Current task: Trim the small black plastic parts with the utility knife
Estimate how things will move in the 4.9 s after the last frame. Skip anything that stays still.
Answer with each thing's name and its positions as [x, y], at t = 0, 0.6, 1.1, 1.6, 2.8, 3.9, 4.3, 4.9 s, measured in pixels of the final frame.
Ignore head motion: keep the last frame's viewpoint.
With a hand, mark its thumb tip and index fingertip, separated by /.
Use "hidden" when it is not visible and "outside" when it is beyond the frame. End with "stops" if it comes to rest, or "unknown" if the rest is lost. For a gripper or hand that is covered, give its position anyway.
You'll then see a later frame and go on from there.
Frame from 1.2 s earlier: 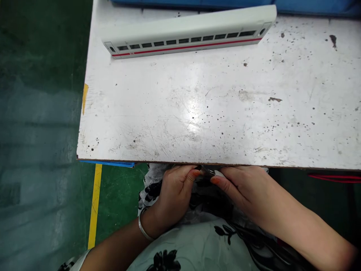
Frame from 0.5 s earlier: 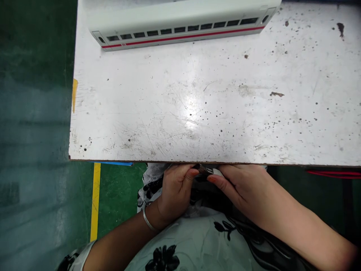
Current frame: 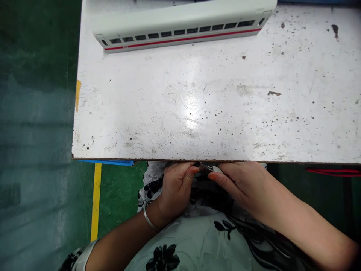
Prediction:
black plastic strip: [197, 165] [197, 165] [196, 167] [194, 192] [194, 204] [197, 178] [196, 169] [195, 165]
metal utility knife: [212, 169] [212, 168] [211, 168] [225, 187] [232, 190] [226, 169] [214, 166] [206, 168]
left hand: [196, 165]/[203, 173] [196, 165]/[200, 175] [197, 166]/[202, 179] [194, 185]/[208, 206] [191, 182]/[212, 222] [201, 172]/[212, 177] [201, 168]/[205, 173] [197, 166]/[195, 183]
right hand: [210, 170]/[230, 187] [209, 170]/[232, 189] [211, 169]/[232, 189] [233, 195]/[218, 197] [239, 205]/[220, 194] [232, 179]/[221, 179] [223, 176]/[218, 182] [218, 176]/[213, 178]

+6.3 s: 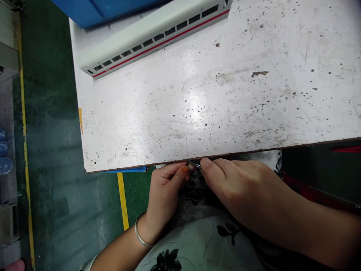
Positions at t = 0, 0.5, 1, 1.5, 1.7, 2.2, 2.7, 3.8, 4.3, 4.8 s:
black plastic strip: [187, 164] [187, 164] [187, 164] [187, 164] [187, 164] [187, 164] [186, 165] [192, 195] [216, 218] [221, 212]
metal utility knife: [196, 166] [196, 165] [196, 165] [195, 165] [195, 164] [196, 165] [196, 164] [208, 189] [228, 215] [233, 216]
left hand: [188, 165]/[186, 185] [188, 164]/[184, 185] [187, 165]/[184, 186] [188, 166]/[185, 185] [187, 165]/[185, 184] [188, 165]/[186, 184] [188, 165]/[187, 184] [196, 193]/[199, 228] [224, 218]/[202, 248] [229, 215]/[209, 242]
right hand: [220, 177]/[206, 173] [220, 182]/[207, 180] [221, 181]/[207, 178] [221, 180]/[209, 181] [219, 178]/[207, 177] [223, 181]/[210, 180] [218, 179]/[209, 180] [210, 200]/[198, 194] [224, 256]/[216, 209] [222, 239]/[234, 224]

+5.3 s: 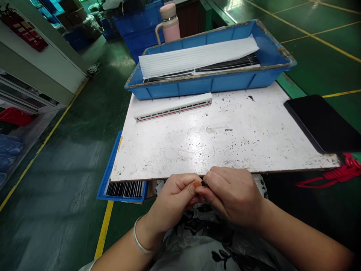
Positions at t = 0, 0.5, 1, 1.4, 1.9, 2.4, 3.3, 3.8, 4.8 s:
black plastic strip: [202, 183] [201, 180] [201, 180] [201, 179] [202, 178] [194, 165] [201, 175] [195, 186] [194, 187]
metal utility knife: [206, 184] [205, 180] [205, 181] [206, 179] [206, 180] [226, 167] [227, 175] [220, 177] [216, 177]
left hand: [204, 181]/[192, 201] [205, 180]/[191, 197] [203, 178]/[191, 198] [205, 178]/[193, 197] [203, 174]/[192, 194] [196, 160]/[192, 184] [207, 179]/[212, 176] [210, 186]/[218, 186] [211, 186]/[214, 196]
right hand: [198, 188]/[210, 194] [196, 185]/[207, 188] [195, 186]/[208, 187] [197, 185]/[208, 188] [198, 184]/[212, 191] [206, 174]/[212, 168] [208, 180]/[211, 175] [212, 181]/[216, 184] [212, 183]/[214, 184]

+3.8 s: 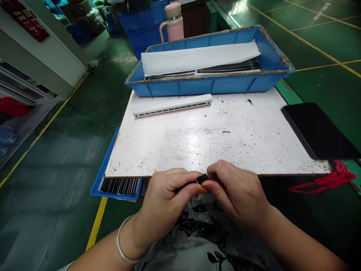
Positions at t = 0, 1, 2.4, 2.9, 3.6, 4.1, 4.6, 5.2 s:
black plastic strip: [189, 184] [188, 186] [189, 185] [189, 186] [188, 185] [197, 179] [195, 176] [192, 175]
metal utility knife: [214, 177] [210, 177] [208, 177] [209, 177] [206, 178] [219, 172] [221, 162] [208, 167]
left hand: [204, 185]/[211, 186] [205, 185]/[207, 195] [203, 182]/[208, 190] [203, 183]/[206, 191] [201, 183]/[205, 190] [199, 182]/[203, 179] [195, 181]/[198, 175] [190, 181]/[196, 177]
right hand: [206, 180]/[210, 183] [206, 183]/[208, 183] [203, 180]/[212, 187] [203, 180]/[210, 185] [203, 179]/[212, 188] [204, 177]/[211, 178] [212, 164]/[211, 170] [208, 174]/[198, 167]

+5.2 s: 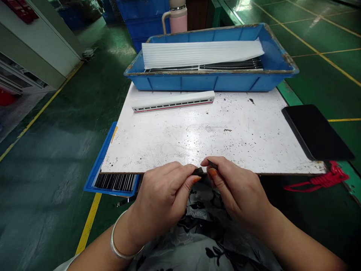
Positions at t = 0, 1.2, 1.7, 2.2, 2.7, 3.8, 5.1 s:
black plastic strip: [196, 172] [185, 167] [186, 169] [191, 165] [190, 184] [190, 186] [194, 177]
metal utility knife: [213, 165] [214, 164] [212, 164] [211, 165] [217, 174] [213, 180] [206, 180]
left hand: [194, 178]/[200, 174] [189, 160]/[202, 169] [191, 162]/[204, 172] [196, 167]/[205, 171] [205, 185]/[208, 185] [199, 184]/[200, 186] [197, 175]/[198, 190]
right hand: [212, 172]/[202, 164] [213, 169]/[202, 163] [211, 169]/[199, 164] [211, 171]/[200, 164] [217, 178]/[210, 180] [210, 183]/[208, 190] [207, 180]/[212, 191]

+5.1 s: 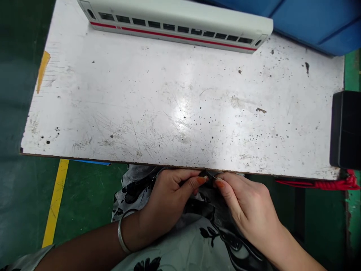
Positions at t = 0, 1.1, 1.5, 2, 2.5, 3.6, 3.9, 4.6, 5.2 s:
right hand: [219, 182]/[220, 194] [216, 182]/[225, 196] [218, 182]/[227, 197] [214, 181]/[224, 194] [215, 179]/[225, 196] [215, 178]/[228, 196] [215, 177]/[224, 195] [215, 177]/[224, 194] [214, 178]/[220, 193]

